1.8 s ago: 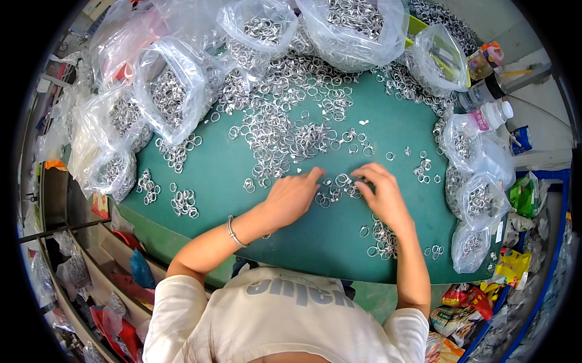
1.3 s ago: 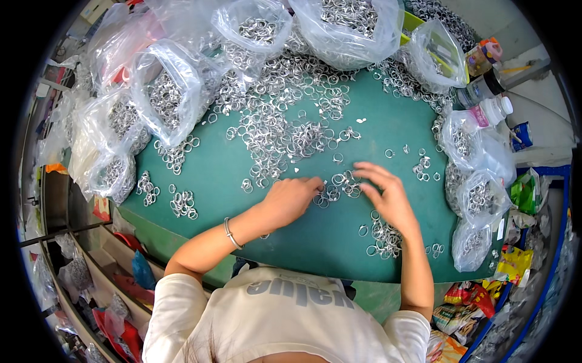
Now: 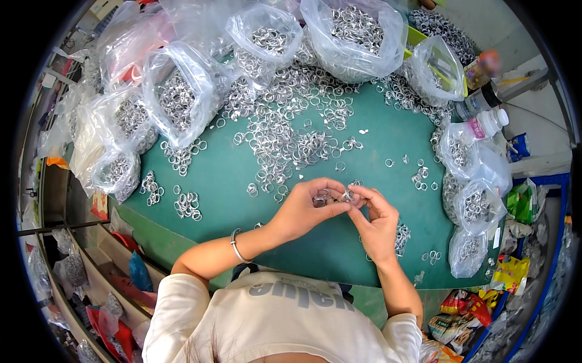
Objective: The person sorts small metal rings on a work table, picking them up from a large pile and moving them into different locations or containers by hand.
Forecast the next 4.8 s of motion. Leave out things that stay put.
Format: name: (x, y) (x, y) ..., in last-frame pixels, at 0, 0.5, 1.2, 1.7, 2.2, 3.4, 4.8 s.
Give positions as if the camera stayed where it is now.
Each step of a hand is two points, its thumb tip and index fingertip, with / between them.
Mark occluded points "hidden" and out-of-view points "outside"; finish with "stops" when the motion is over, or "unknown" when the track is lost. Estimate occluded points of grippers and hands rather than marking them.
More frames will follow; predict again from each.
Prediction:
handful of silver rings: (333, 197) (340, 205) (333, 209) (338, 213) (313, 211) (173, 164) (264, 203)
left hand: (345, 200)/(347, 192) (341, 205)/(346, 204) (335, 204)/(346, 201) (332, 218)/(341, 205) (334, 216)/(338, 211) (182, 163)/(178, 158) (264, 185)/(279, 181)
right hand: (344, 208)/(349, 188) (350, 214)/(346, 193) (353, 207)/(350, 202) (348, 213)/(344, 203) (341, 221)/(338, 209) (337, 204)/(334, 194) (463, 156)/(470, 149)

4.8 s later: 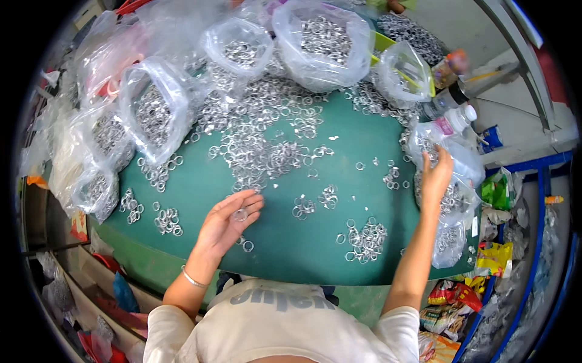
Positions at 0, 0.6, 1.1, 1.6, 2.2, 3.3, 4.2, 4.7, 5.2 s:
pair of silver rings: (246, 244) (246, 244) (246, 244) (246, 244) (246, 244) (246, 244) (246, 244) (242, 240) (291, 240)
left hand: (238, 197)/(253, 191) (252, 215)/(268, 206) unknown
right hand: (431, 153)/(437, 146) (334, 216)/(334, 205) (406, 183)/(408, 177) (425, 122)/(427, 114) (427, 130)/(434, 125) (351, 218)/(352, 210) (335, 246)/(337, 233) (318, 232)/(324, 214) (301, 221)/(288, 219)

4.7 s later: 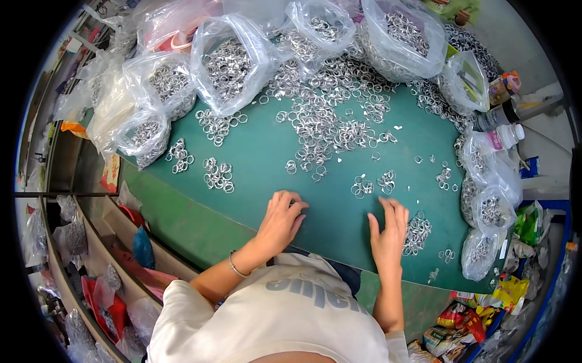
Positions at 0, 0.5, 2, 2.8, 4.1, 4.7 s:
pair of silver rings: (298, 207) (353, 214) hidden hidden hidden hidden
loose pile of silver rings: (327, 136) (327, 136) (328, 145) (321, 146) (321, 146) (330, 150)
left hand: (301, 216)/(306, 207) (344, 217)/(357, 210) (331, 121)/(338, 98) (239, 134)/(243, 123) (187, 160)/(182, 149) (322, 166)/(325, 136)
right hand: (372, 215)/(382, 198) (361, 199)/(349, 195) (383, 164)/(383, 152) (369, 161)/(370, 142) (385, 178)/(387, 161) (342, 171)/(345, 148)

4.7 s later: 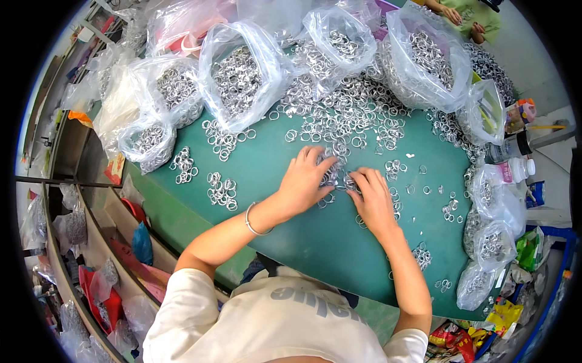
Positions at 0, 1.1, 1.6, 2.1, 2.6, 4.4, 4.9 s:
loose pile of silver rings: (336, 174) (338, 180) (331, 188) (331, 188) (331, 188) (336, 186) (340, 197)
silver ring: hidden (333, 224) (338, 230) (342, 237) stops
left hand: (327, 189)/(333, 159) (325, 184)/(333, 171) (317, 178)/(323, 166) (330, 169)/(335, 162) (334, 238)/(343, 228) (322, 208)/(329, 179) (344, 153)/(349, 133)
right hand: (347, 196)/(351, 173) (342, 220)/(343, 215) (348, 196)/(350, 188) (350, 226)/(347, 219) (338, 166)/(340, 161) (351, 200)/(351, 180) (357, 157)/(364, 132)

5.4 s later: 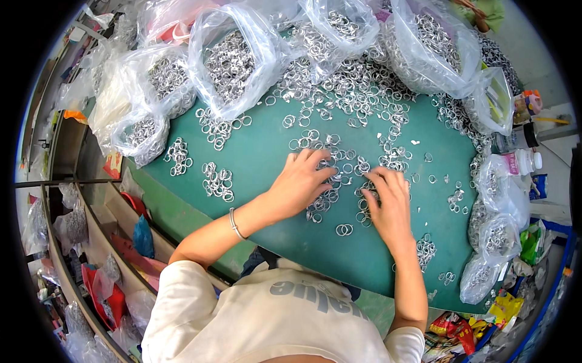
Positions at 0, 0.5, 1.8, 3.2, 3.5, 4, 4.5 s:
loose pile of silver rings: (336, 172) (323, 175) (330, 177) (346, 177) stops
silver ring: hidden hidden hidden (282, 209) (208, 172) hidden hidden
left hand: (322, 181)/(331, 171) (302, 175)/(312, 169) (318, 186)/(330, 169) (277, 212)/(279, 203) (210, 175)/(208, 168) (262, 181)/(268, 165) (315, 171)/(319, 165)
right hand: (367, 191)/(370, 183) (350, 164)/(350, 156) (367, 199)/(368, 180) (319, 236)/(312, 220) (285, 266)/(272, 247) outside unknown

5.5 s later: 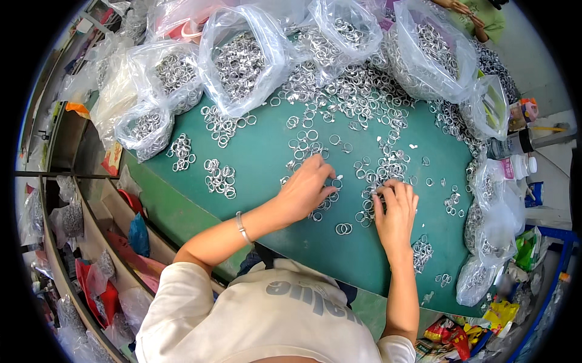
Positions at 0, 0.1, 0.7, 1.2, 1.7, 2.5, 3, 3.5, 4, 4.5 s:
loose pile of silver rings: (350, 177) (350, 177) (350, 177) (350, 177) (350, 177) (350, 177) (327, 185) (356, 202) (346, 198) (354, 197)
few silver rings: (333, 182) (339, 180) (288, 175) (283, 199) (289, 202) hidden hidden hidden hidden hidden
left hand: (334, 188)/(333, 175) (338, 191)/(336, 180) (283, 176)/(285, 175) (293, 199)/(304, 192) (295, 204)/(304, 200) (310, 221)/(313, 201) (309, 209)/(316, 183) (330, 182)/(326, 171) (321, 177)/(320, 178) (324, 190)/(323, 189)
right hand: (379, 197)/(383, 191) (387, 197)/(392, 191) (389, 199)/(393, 195) (356, 198)/(353, 187) (380, 221)/(383, 215) (406, 247)/(428, 227) (346, 205)/(348, 194) (396, 188)/(399, 176) (367, 212)/(374, 186) (384, 182)/(386, 177)

